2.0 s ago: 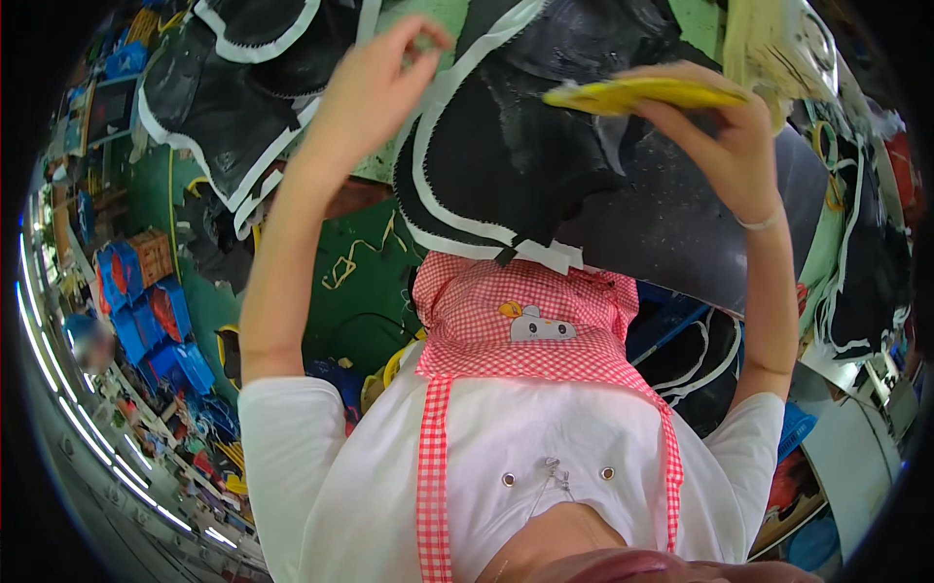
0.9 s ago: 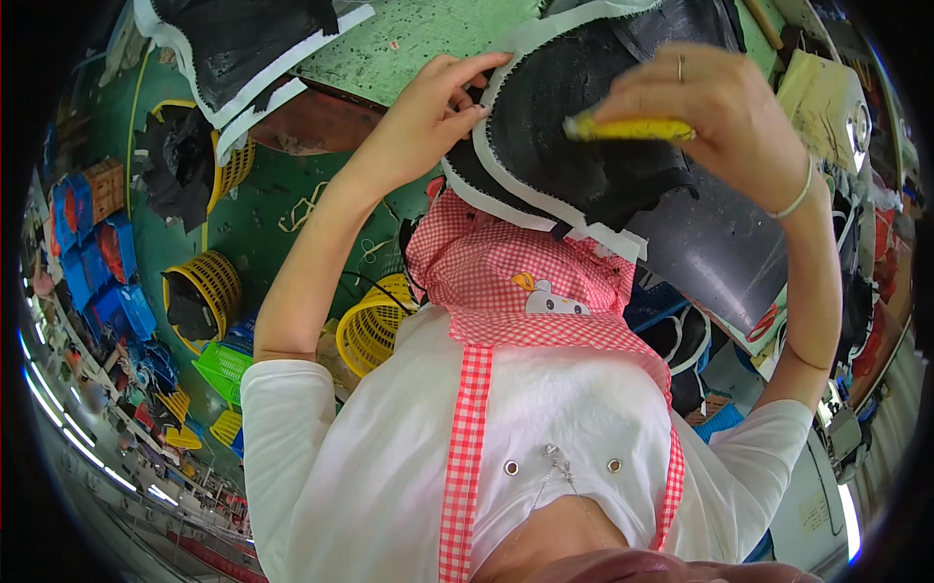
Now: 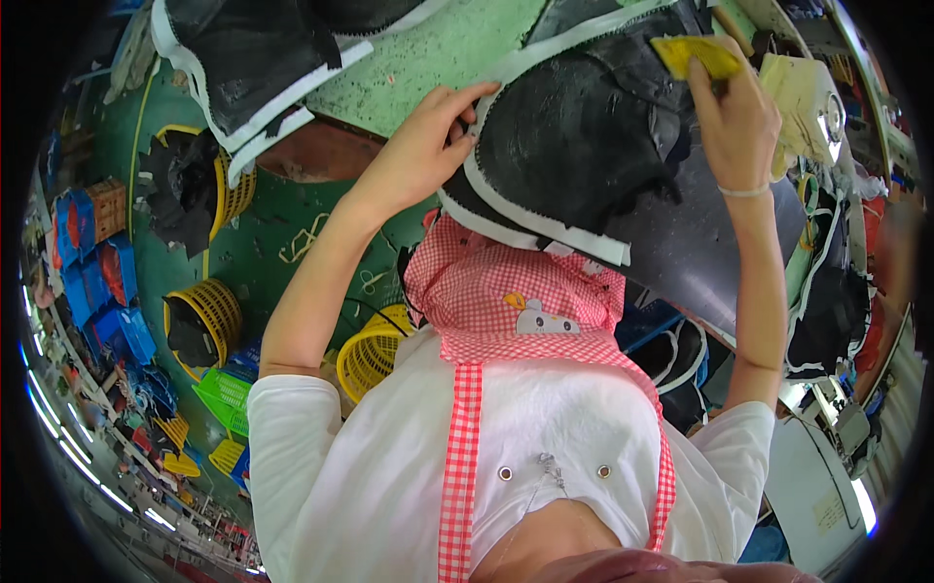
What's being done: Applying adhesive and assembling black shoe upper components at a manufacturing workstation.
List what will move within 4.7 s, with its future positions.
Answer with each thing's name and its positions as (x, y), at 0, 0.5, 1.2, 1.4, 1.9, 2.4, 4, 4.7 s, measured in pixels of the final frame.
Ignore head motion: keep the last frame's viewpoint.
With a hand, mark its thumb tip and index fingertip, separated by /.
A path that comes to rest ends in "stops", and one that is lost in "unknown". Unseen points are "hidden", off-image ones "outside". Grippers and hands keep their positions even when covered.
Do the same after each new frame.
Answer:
yellow glue brush: (696, 57) (627, 36) (642, 45) (594, 94) (767, 170) (800, 194) (788, 163) (788, 163)
black shoe upper with white trim: (591, 124) (578, 116) (580, 119) (579, 130) (607, 119) (596, 103) outside outside
translucent cone lid: hidden hidden hidden hidden hidden hidden (792, 104) (836, 166)
left hand: (465, 141)/(499, 89) (459, 137)/(487, 85) (460, 134)/(485, 84) (455, 131)/(488, 85) (623, 36)/(619, 19) (620, 40)/(619, 25) (770, 104)/(828, 97) (767, 103)/(827, 95)
right hand: (686, 60)/(691, 38) (634, 54)/(625, 33) (625, 65)/(634, 58) (595, 97)/(577, 84) (763, 175)/(762, 161) (794, 200)/(787, 200) (794, 116)/(799, 134) (841, 198)/(836, 180)

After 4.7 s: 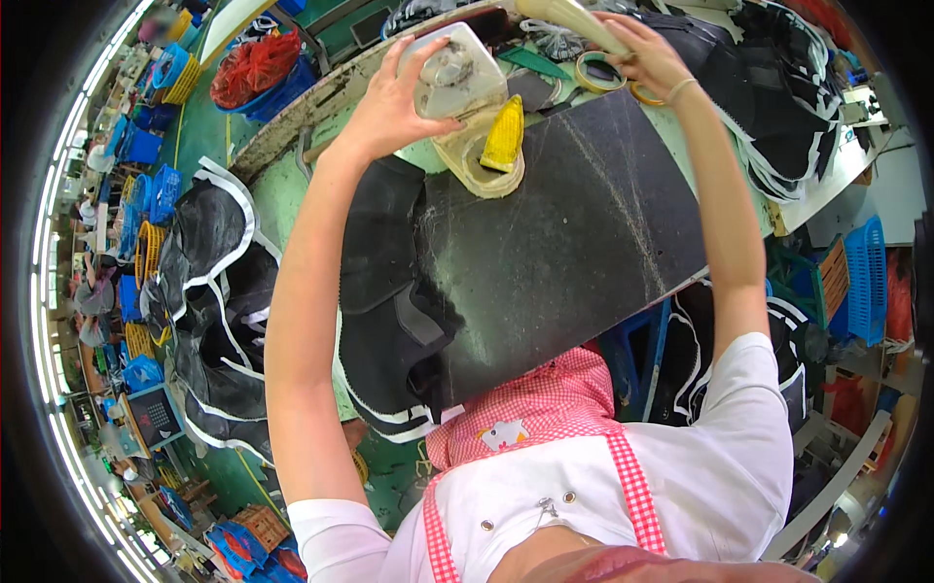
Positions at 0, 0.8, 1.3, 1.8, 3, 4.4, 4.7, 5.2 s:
yellowed plastic glue pot: (467, 99) (466, 125) (459, 139) (427, 126) (331, 448) hidden hidden hidden
translucent cone lid: (569, 20) (487, 126) (480, 138) (466, 145) hidden hidden hidden hidden
yellowed plastic glue pot: hidden hidden hidden hidden (363, 413) (360, 283) (372, 404) (329, 503)
translucent cone lid: hidden hidden hidden hidden (359, 399) (339, 276) (366, 375) (281, 480)
left hand: (453, 124)/(444, 38) (462, 119)/(447, 30) (462, 113)/(443, 29) (429, 107)/(382, 29) (339, 497)/(347, 491) (352, 412)/(348, 404) (383, 469)/(380, 463) (319, 498)/(321, 468)
right hand: (609, 26)/(591, 23) (470, 64)/(482, 62) (443, 90)/(449, 107) (472, 92)/(445, 97) (302, 434)/(314, 432) (380, 326)/(391, 325) (354, 406)/(363, 402) (321, 534)/(311, 508)

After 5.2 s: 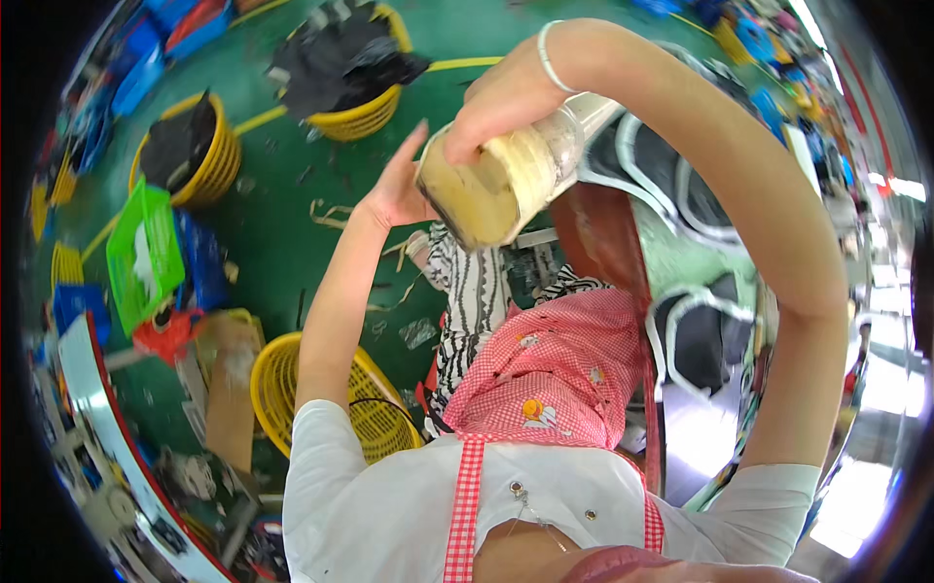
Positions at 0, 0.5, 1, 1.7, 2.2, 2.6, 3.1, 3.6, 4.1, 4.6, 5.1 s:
black shoe upper with white trim: (698, 338) (698, 338) (698, 338) (698, 338) (698, 338) (698, 338) (698, 338) (698, 338) (698, 338) (693, 351) (692, 367)
black shoe upper with white trim: (665, 389) (665, 389) (665, 389) (665, 389) (665, 389) (665, 389) (665, 389) (665, 389) (665, 389) (643, 413) (638, 405)
yellowed plastic glue pot: (489, 182) (737, 354) (782, 324) (754, 375) (753, 375) (764, 356) (753, 365) (759, 369) (765, 379) stops
translucent cone lid: (576, 128) (790, 331) (823, 291) (761, 395) (756, 419) (773, 396) (750, 425) (745, 425) (758, 437) stops
black glue brush: hidden hidden hidden hidden hidden hidden (742, 385) (742, 385) (743, 404) (766, 416) (754, 420)
left hand: (428, 125)/(474, 146) (771, 277)/(744, 292) (813, 295)/(797, 300) (775, 375)/(791, 352) (750, 375)/(785, 354) (761, 357)/(794, 339) (756, 358)/(792, 339) (764, 366)/(797, 346) (739, 336)/(753, 326) (679, 358)/(699, 339) (704, 372)/(729, 367)
right hand: (473, 165)/(514, 157) (724, 400)/(731, 371) (800, 384)/(799, 382) (787, 409)/(780, 397) (753, 419)/(767, 406) (772, 389)/(779, 382) (744, 443)/(754, 444) (750, 449)/(740, 438) (746, 421)/(755, 419) (777, 428)/(775, 424) (769, 425)/(759, 425)

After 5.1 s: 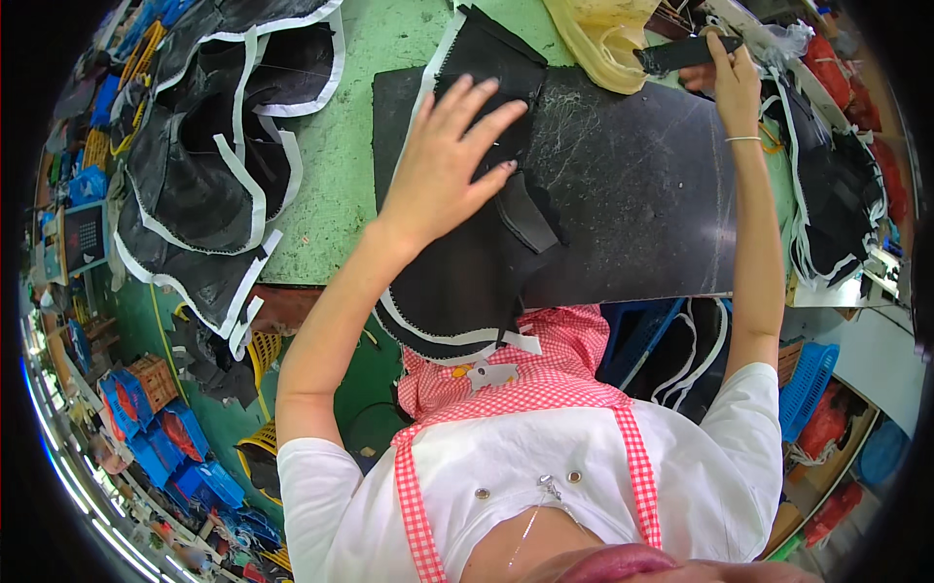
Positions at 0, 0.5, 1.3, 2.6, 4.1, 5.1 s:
black shoe upper with white trim: (474, 197) (475, 188) (474, 186) (469, 204) (466, 174) (466, 174)
black glue brush: (686, 54) (579, 41) (582, 54) (549, 78) (568, 119) (614, 96)
left hand: (501, 168)/(515, 117) (502, 195)/(520, 146) (505, 198)/(517, 155) (487, 181)/(480, 163) (512, 274)/(525, 228) (519, 275)/(512, 220)
right hand: (708, 39)/(698, 51) (589, 43)/(590, 32) (564, 47)/(556, 39) (538, 77)/(552, 70) (549, 122)/(550, 112) (636, 89)/(640, 101)

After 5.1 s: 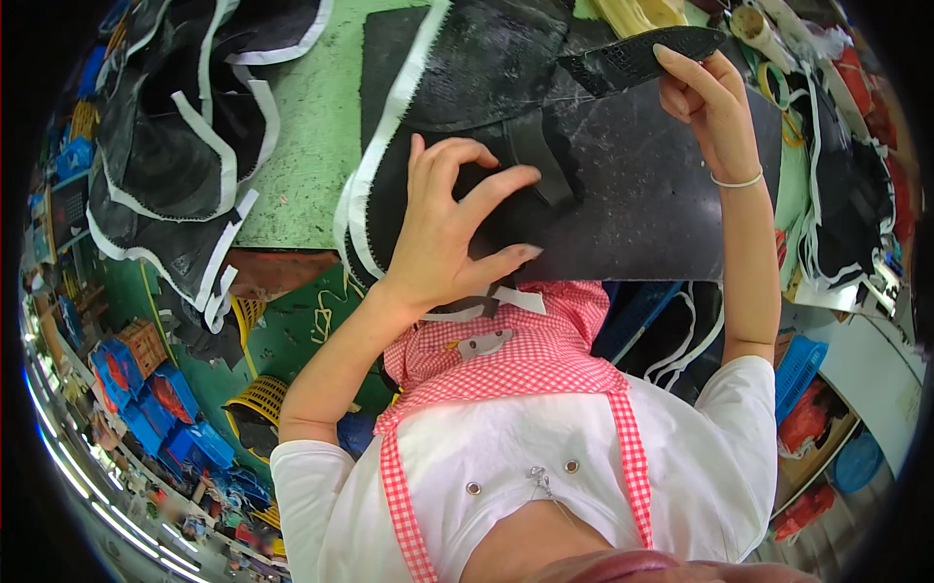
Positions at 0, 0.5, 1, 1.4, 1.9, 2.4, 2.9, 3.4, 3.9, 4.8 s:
black shoe upper with white trim: (467, 128) (464, 130) (469, 130) (466, 133) (481, 97) (484, 102) (488, 117) (485, 112) (479, 120) (466, 129)
black glue brush: (642, 58) (611, 191) (579, 150) (618, 200) (709, 29) (562, 69) (462, 38) (695, 18) (636, 39) (504, 225)
left hand: (521, 244)/(518, 183) (509, 236)/(519, 191) (521, 241)/(489, 183) (523, 257)/(478, 194) (540, 216)/(497, 158) (460, 240)/(440, 190) (459, 241)/(437, 188) (459, 236)/(430, 187) (387, 234)/(363, 185) (391, 235)/(372, 174)
right hand: (670, 54)/(673, 68) (619, 194)/(615, 177) (573, 159)/(561, 139) (595, 213)/(580, 196) (698, 41)/(719, 51) (587, 68)/(581, 62) (489, 69)/(476, 52) (690, 16)/(686, 15) (660, 40)/(656, 44) (502, 195)/(462, 199)

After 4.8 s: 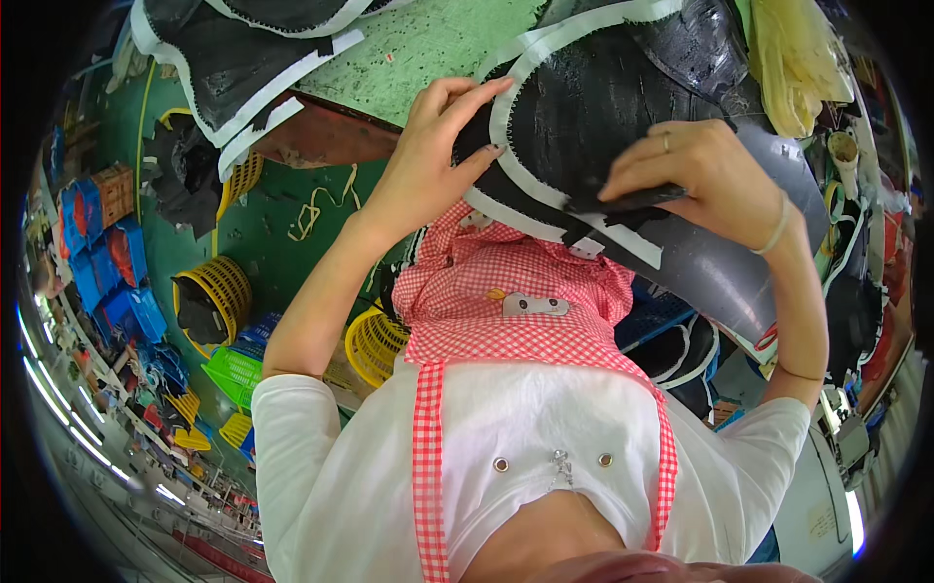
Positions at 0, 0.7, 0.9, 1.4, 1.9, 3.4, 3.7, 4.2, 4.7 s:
black shoe upper with white trim: (620, 95) (617, 93) (625, 89) (633, 90) (643, 79) outside hidden outside outside
black glue brush: (630, 198) (663, 170) (671, 163) (764, 205) (773, 88) (870, 176) (870, 163) (855, 160) (844, 161)
left hand: (486, 151)/(509, 82) (487, 151)/(497, 82) (474, 141)/(492, 72) (660, 51)/(677, 50) outside unknown
right hand: (639, 171)/(606, 154) (639, 138)/(619, 115) (671, 189)/(665, 167) (750, 201)/(751, 181) (768, 96)/(766, 72) (877, 201)/(864, 191) (873, 184)/(860, 181) (858, 172)/(845, 173) (844, 166)/(838, 167)

